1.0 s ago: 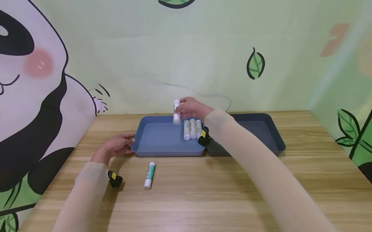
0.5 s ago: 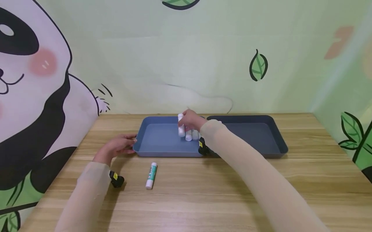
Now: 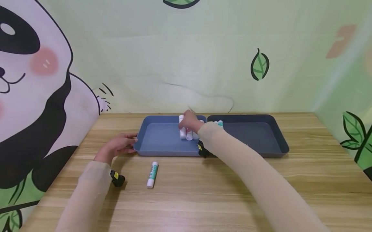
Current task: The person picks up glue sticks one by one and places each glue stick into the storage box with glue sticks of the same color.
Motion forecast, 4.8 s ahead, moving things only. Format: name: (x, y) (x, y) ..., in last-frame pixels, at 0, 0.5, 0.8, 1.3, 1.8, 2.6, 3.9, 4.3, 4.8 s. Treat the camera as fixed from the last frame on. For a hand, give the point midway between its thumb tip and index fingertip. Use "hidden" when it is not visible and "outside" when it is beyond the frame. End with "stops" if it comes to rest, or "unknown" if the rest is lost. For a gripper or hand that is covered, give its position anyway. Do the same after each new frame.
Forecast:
right hand: (180, 122) (181, 124) (180, 122) (180, 107) (180, 103) (172, 135) (153, 170) (154, 168) (154, 164)

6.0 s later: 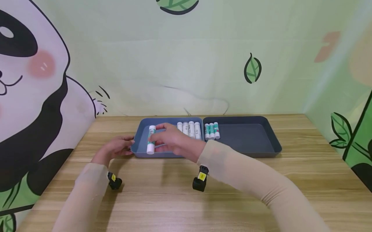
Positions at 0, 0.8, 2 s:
green-labeled glue stick: (151, 140) (201, 102) (224, 128)
right hand: (152, 132) (196, 100) (218, 125)

